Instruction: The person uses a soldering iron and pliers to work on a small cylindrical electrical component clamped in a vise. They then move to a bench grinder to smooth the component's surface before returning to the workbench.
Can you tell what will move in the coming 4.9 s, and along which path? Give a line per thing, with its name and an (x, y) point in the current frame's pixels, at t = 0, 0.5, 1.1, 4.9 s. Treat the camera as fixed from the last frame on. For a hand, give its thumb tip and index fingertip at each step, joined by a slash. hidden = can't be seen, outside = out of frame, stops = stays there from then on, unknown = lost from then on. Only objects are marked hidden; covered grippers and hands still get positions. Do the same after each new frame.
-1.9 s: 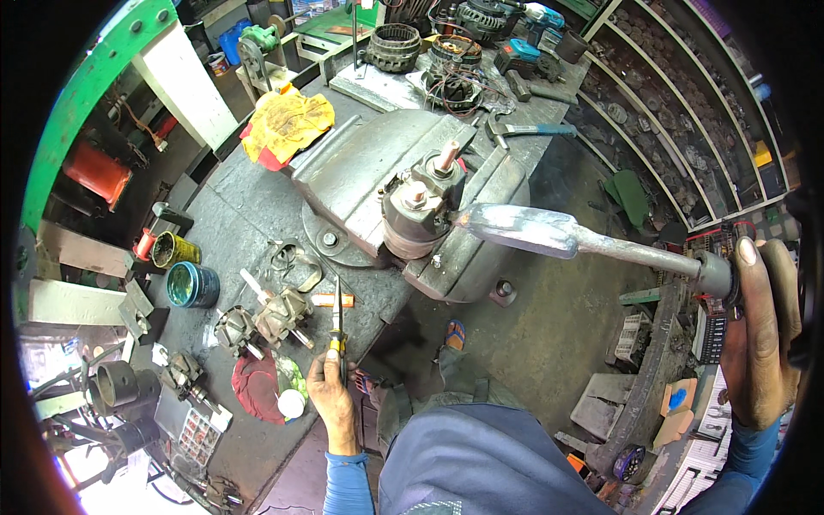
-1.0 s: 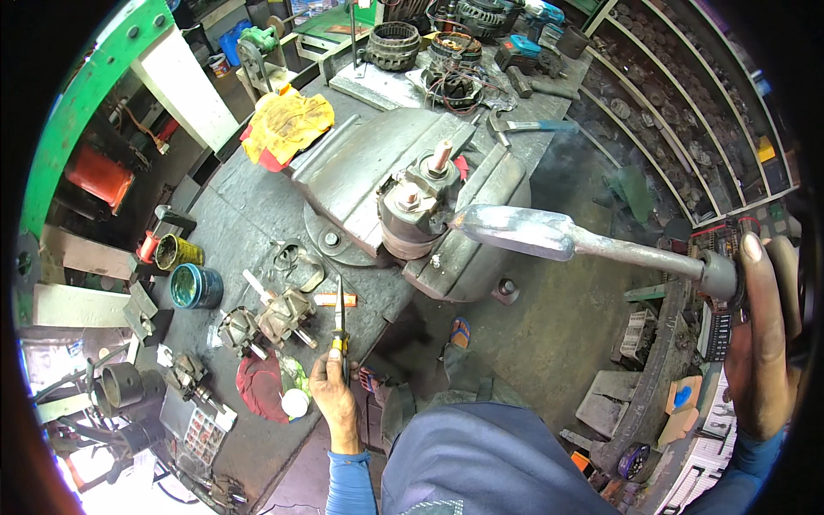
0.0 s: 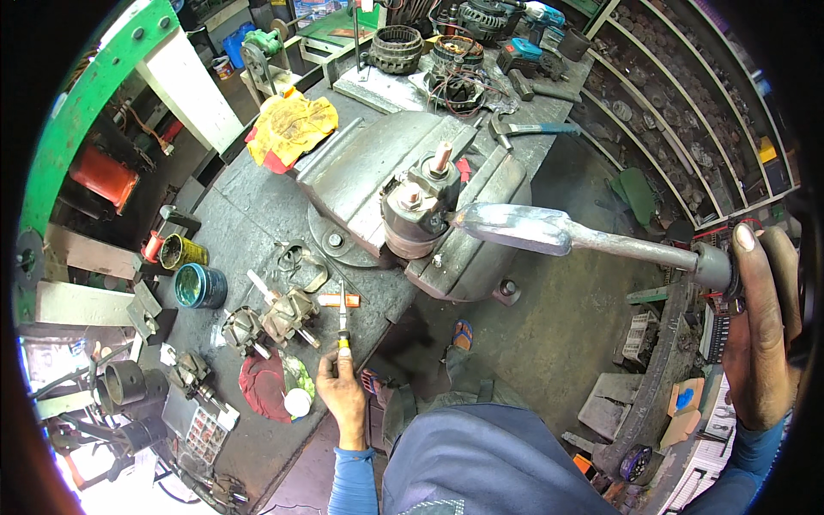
yellow-handled long-nose pliers: (344, 335) (340, 295) hidden (334, 297)
cylindrical starter solenoid with copper terminals: (417, 212) (417, 212) (404, 217) (395, 313)
left hand: (342, 351)/(345, 353) (363, 314)/(342, 313) (444, 281)/(364, 190) (415, 356)/(375, 329)
right hand: (728, 288)/(719, 223) (752, 308)/(748, 249) (737, 299)/(729, 243) unknown

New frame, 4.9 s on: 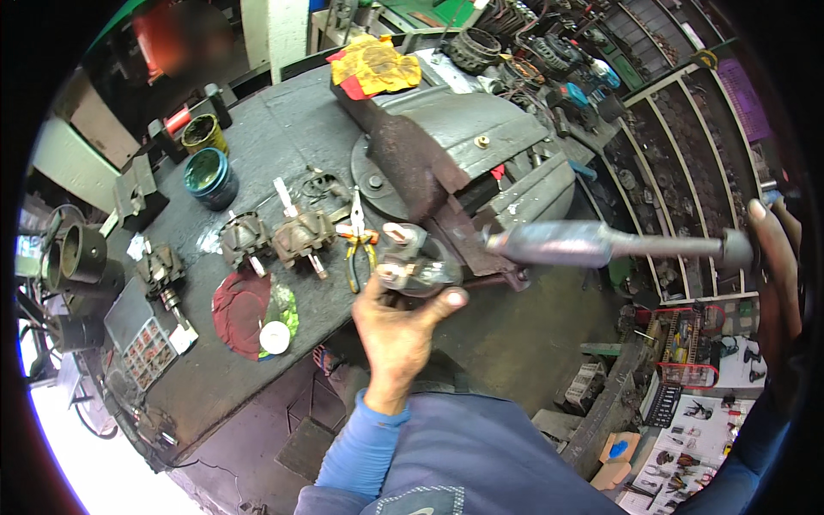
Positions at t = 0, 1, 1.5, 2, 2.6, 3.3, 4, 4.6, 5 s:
large soldering iron: hidden (626, 211) (625, 209) (631, 210) (631, 213) (639, 219) (602, 256) (598, 253) (596, 252)
cylindrical starter solenoid with copper terminals: (420, 265) (407, 276) (411, 276) (413, 275) (426, 276) (452, 280) (454, 272) stops
left hand: (462, 293)/(425, 260) (444, 306)/(414, 274) (448, 307)/(417, 274) (451, 305)/(420, 273) (458, 305)/(430, 271) (484, 308)/(463, 281) (493, 304)/(466, 275) stops

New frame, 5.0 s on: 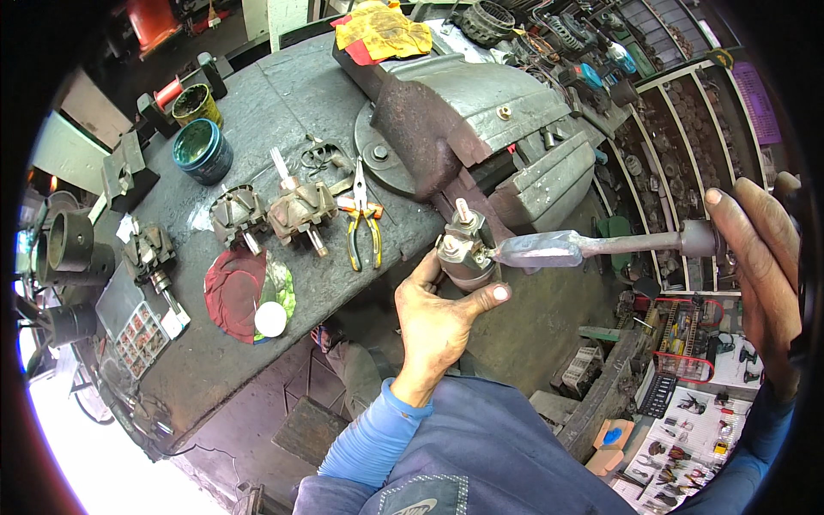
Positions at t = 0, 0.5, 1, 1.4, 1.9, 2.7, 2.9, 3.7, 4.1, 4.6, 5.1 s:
large soldering iron: (628, 243) (624, 244) (623, 247) (622, 250) (626, 252) (624, 256) (634, 254) (631, 266) (622, 284) (621, 294) (661, 269)
cylindrical starter solenoid with copper terminals: (466, 254) (468, 259) (466, 260) (464, 261) (463, 259) (462, 260) (468, 260) (467, 263) (459, 264) (460, 265) (423, 301)
left hand: (508, 291)/(477, 253) (511, 298)/(480, 260) (508, 298)/(478, 260) (507, 298)/(476, 260) (506, 298)/(475, 258) (505, 299)/(476, 260) (507, 298)/(476, 260) (509, 302)/(477, 258) (505, 299)/(475, 266) (498, 300)/(468, 262) (471, 334)/(422, 266)
right hand: (748, 261)/(724, 202) (749, 258)/(722, 203) (752, 257)/(724, 203) (750, 268)/(722, 205) (758, 277)/(730, 214) (758, 291)/(728, 224) (748, 264)/(728, 211) (700, 257)/(723, 228) (693, 282)/(723, 247) (729, 284)/(749, 245) (746, 292)/(752, 242)

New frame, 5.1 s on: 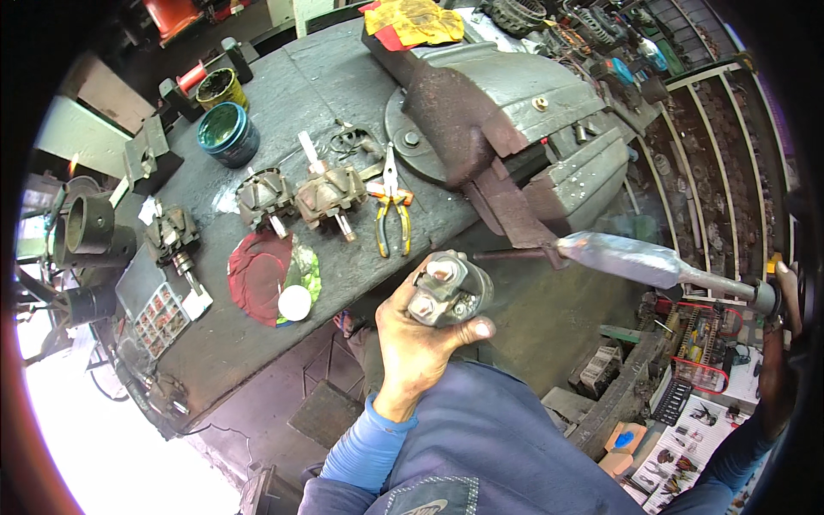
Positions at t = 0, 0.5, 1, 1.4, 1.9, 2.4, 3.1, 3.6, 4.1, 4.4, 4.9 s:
large soldering iron: (689, 274) (590, 246) (486, 209) (400, 198) (303, 186) (116, 202) (99, 226) (51, 239) (74, 188) (74, 188) hidden
cylindrical starter solenoid with copper terminals: (452, 291) (392, 341) (331, 376) (285, 396) (229, 422) (187, 421) (193, 471) (154, 474) (138, 482) (145, 490) (147, 503)
left hand: (498, 327)/(452, 256) (435, 389)/(401, 324) (386, 428)/(337, 359) (334, 432)/(265, 373) (263, 425)/(199, 385) (208, 435)/(197, 411) (201, 487)/(198, 452) (166, 490)/(161, 462) (143, 492)/(144, 477) (149, 500)/(151, 484) (154, 511)/(153, 497)
right hand: (768, 306)/(777, 256) (613, 311)/(615, 280) (505, 275)/(501, 264) (418, 276)/(418, 266) (306, 279)/(314, 262) (110, 273)/(122, 260) (95, 250)/(105, 242) (46, 298)/(47, 287) (62, 243)/(52, 232) (63, 244)/(61, 236) (63, 213)/(57, 199)

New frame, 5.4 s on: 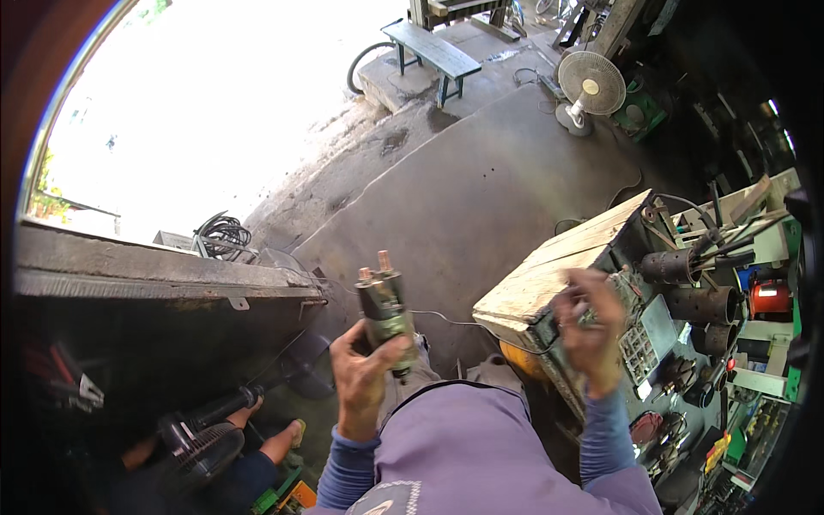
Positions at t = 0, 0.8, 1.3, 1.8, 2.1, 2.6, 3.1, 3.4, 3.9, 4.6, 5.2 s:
cylindrical starter solenoid with copper terminals: (386, 317) (279, 203) (372, 48) (429, 3) outside outside outside outside outside outside outside
left hand: (406, 341)/(402, 325) (286, 213)/(293, 209) (377, 51)/(379, 61) (428, 1)/(435, 13) outside outside outside outside outside outside outside
right hand: (566, 304)/(569, 277) (348, 219)/(341, 195) (423, 51)/(427, 44) (448, 16)/(453, 14) outside outside outside outside outside (584, 8)/(591, 9) outside

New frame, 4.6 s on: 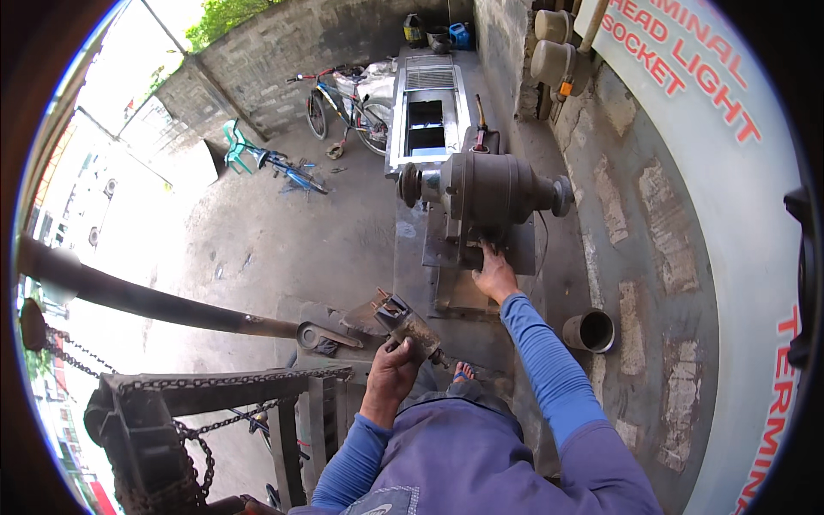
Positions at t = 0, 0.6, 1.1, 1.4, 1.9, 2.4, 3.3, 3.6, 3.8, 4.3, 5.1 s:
cylindrical starter solenoid with copper terminals: (408, 328) (404, 258) (410, 246) (417, 247) (415, 244) (416, 234) (407, 233) (402, 232) (421, 236) (399, 229) (402, 231)
left hand: (405, 339)/(417, 326) (398, 256)/(407, 254) (382, 249)/(383, 246) (386, 225)/(386, 209) (390, 241)/(399, 216) (393, 229)/(398, 208) (389, 228)/(392, 215) (384, 225)/(387, 217) (398, 226)/(401, 221) (378, 218)/(383, 220) (381, 218)/(385, 223)
right hand: (473, 272)/(486, 242) (418, 282)/(438, 262) (407, 260)/(422, 250) (412, 262)/(429, 249) (415, 264)/(433, 248) (419, 253)/(431, 244) (415, 245)/(423, 238) (410, 242)/(417, 239) (420, 242)/(428, 237) (401, 238)/(408, 235) (408, 236)/(413, 239)

